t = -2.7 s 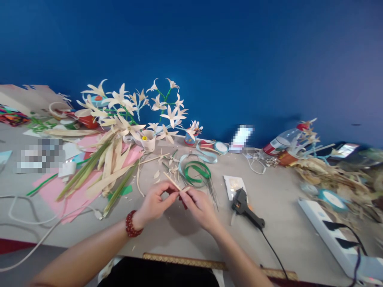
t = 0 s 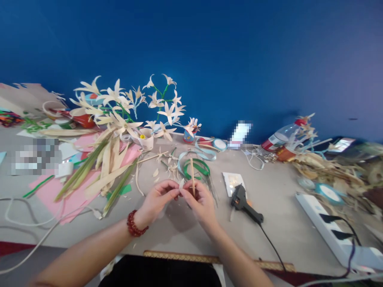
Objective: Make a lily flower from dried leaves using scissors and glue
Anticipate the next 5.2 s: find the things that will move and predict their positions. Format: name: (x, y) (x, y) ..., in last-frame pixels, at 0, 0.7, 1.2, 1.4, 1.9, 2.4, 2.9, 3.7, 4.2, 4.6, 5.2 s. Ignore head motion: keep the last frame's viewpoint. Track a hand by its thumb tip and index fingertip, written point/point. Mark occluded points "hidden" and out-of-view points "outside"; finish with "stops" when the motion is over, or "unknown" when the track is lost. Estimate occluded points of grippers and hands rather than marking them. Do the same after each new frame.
small dried leaf petal: (181, 184) (181, 195) (183, 188) (181, 192) (183, 189) (184, 195) (181, 193) (183, 194) (180, 186) (182, 192) (179, 194)
thin wooden stick: (193, 185) (191, 186) (181, 191) (182, 194) (187, 188) (190, 194) (184, 195) (189, 201) (190, 202) (185, 209) (185, 209)
left hand: (179, 190)/(179, 190) (182, 195)/(180, 197) (178, 189)/(178, 190) (179, 193)/(178, 194) (179, 189)/(178, 191) (178, 193)/(177, 195) (179, 194)/(178, 194) (180, 193)/(179, 194) (175, 188)/(174, 190) (178, 193)/(177, 195) (177, 195)/(178, 199)
right hand: (182, 189)/(184, 191) (185, 194)/(187, 195) (181, 189)/(184, 207) (181, 190)/(188, 209) (189, 188)/(193, 203) (196, 190)/(204, 212) (182, 190)/(189, 210) (185, 192)/(194, 212) (184, 196)/(191, 206) (185, 192)/(182, 188) (182, 194)/(182, 197)

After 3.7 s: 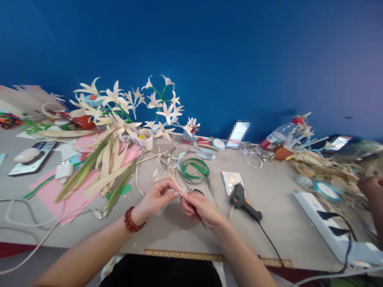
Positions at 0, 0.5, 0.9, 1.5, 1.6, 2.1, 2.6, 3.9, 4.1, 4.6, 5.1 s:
small dried leaf petal: (182, 193) (179, 185) (182, 191) (178, 193) (178, 193) (181, 192) (175, 188) (181, 189) stops
thin wooden stick: (188, 199) (190, 200) (187, 208) stops
left hand: (179, 192)/(178, 193) (175, 187)/(173, 188) (177, 192)/(177, 194) (177, 194)/(178, 198) (176, 194)/(177, 199) (178, 193)/(181, 193) (172, 189)/(173, 193) (174, 192)/(173, 198) stops
right hand: (184, 191)/(193, 211) (183, 195)/(191, 205) (185, 191)/(182, 187) (181, 193)/(181, 196) (181, 194)/(181, 198) (185, 192)/(185, 197) (190, 191)/(189, 195) (190, 189)/(188, 191) (189, 190)/(187, 186) (192, 188)/(189, 187) (188, 190)/(187, 192)

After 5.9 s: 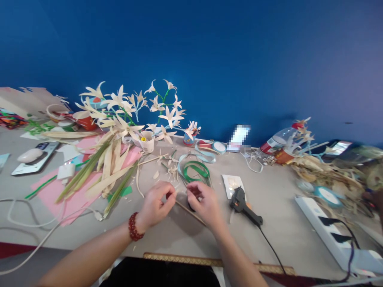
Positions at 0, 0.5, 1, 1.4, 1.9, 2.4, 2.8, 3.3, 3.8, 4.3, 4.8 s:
small dried leaf petal: (180, 193) (179, 194) (180, 193) (179, 194) (180, 187) (181, 189) (180, 194) (183, 193) (181, 190) (181, 194) (180, 201)
left hand: (174, 193)/(172, 199) (174, 193)/(172, 199) (175, 194)/(173, 199) (176, 195)/(176, 201) (174, 190)/(176, 191) (174, 190)/(176, 191) (177, 194)/(177, 199) (178, 193)/(179, 194) (173, 186)/(175, 194) (177, 192)/(177, 198) (179, 199)/(177, 203)
right hand: (190, 191)/(187, 189) (192, 189)/(190, 190) (185, 194)/(184, 195) (183, 196)/(182, 200) (190, 195)/(189, 198) (191, 195)/(190, 199) (183, 196)/(182, 199) (189, 194)/(188, 197) (190, 193)/(188, 196) (189, 196)/(185, 192) (182, 198)/(185, 201)

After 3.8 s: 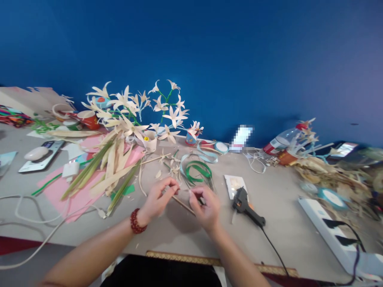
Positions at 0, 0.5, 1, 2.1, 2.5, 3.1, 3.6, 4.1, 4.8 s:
small dried leaf petal: (183, 190) (183, 194) (182, 200) (185, 197) (185, 200) (188, 195) (182, 198) (184, 197) (180, 183)
left hand: (176, 185)/(177, 193) (180, 191)/(179, 197) (181, 198)/(179, 202) (182, 195)/(178, 199) (183, 197)/(179, 202) (178, 189)/(178, 194) (179, 194)/(177, 197) (184, 196)/(181, 197) (178, 186)/(176, 186)
right hand: (192, 193)/(190, 195) (191, 195)/(187, 192) (185, 198)/(187, 200) (198, 193)/(197, 195) (193, 195)/(194, 198) (192, 191)/(195, 196) (188, 193)/(191, 197) (187, 192)/(189, 196) (194, 196)/(197, 196)

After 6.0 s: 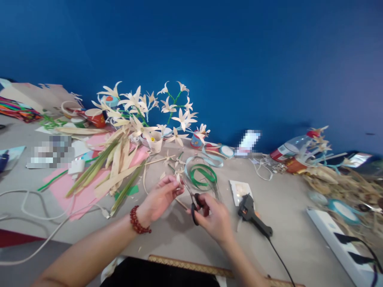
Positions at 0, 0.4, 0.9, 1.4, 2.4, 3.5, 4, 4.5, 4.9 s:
small dried leaf petal: (178, 179) (179, 180) (179, 180) (179, 181) (179, 181) (180, 182) (183, 191) (181, 196) (179, 197)
black-handled scissors: (193, 200) (190, 201) (191, 202) (191, 202) (191, 202) (194, 204) (202, 208) (203, 212) (202, 213)
right hand: (191, 208)/(197, 204) (188, 210)/(195, 208) (187, 213)/(196, 213) (187, 214)/(197, 212) (187, 214)/(198, 214) (189, 213)/(199, 216) (208, 216)/(204, 221) (211, 218)/(206, 226) (209, 219)/(206, 226)

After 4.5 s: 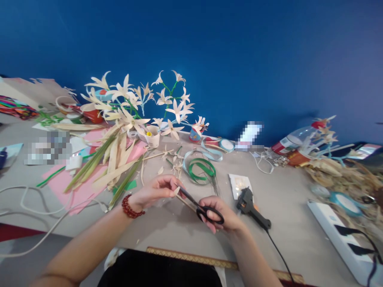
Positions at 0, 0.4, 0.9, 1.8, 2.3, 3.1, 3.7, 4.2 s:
small dried leaf petal: (177, 191) (175, 192) (173, 171) (161, 173) stops
black-handled scissors: (198, 206) (197, 208) (200, 197) (201, 202) (199, 203) (200, 213) stops
long narrow dried leaf strip: (142, 172) (142, 172) (142, 172) (142, 172) (143, 178) (167, 196) (187, 217) (186, 214)
left hand: (177, 194)/(174, 193) (176, 195)/(173, 192) (173, 175)/(171, 177) (156, 167)/(159, 169) (141, 184)/(146, 186) (170, 197)/(177, 194) (184, 206)/(182, 209) (187, 212)/(186, 218)
right hand: (207, 212)/(203, 219) (205, 213)/(203, 220) (195, 202)/(203, 204) (202, 206)/(207, 203) (203, 207)/(203, 203) (193, 210)/(193, 217) (191, 216)/(187, 225) (187, 217)/(190, 226)

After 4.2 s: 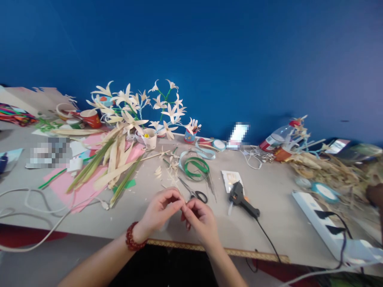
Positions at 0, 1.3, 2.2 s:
thin wooden stick: (166, 187) (166, 187) (192, 192)
long narrow dried leaf strip: (181, 201) (191, 193) (198, 182)
left hand: (182, 201)/(182, 206) (183, 205)/(180, 211) (178, 193)/(176, 197)
right hand: (183, 206)/(186, 215) (187, 196)/(189, 202) (197, 199)/(195, 201)

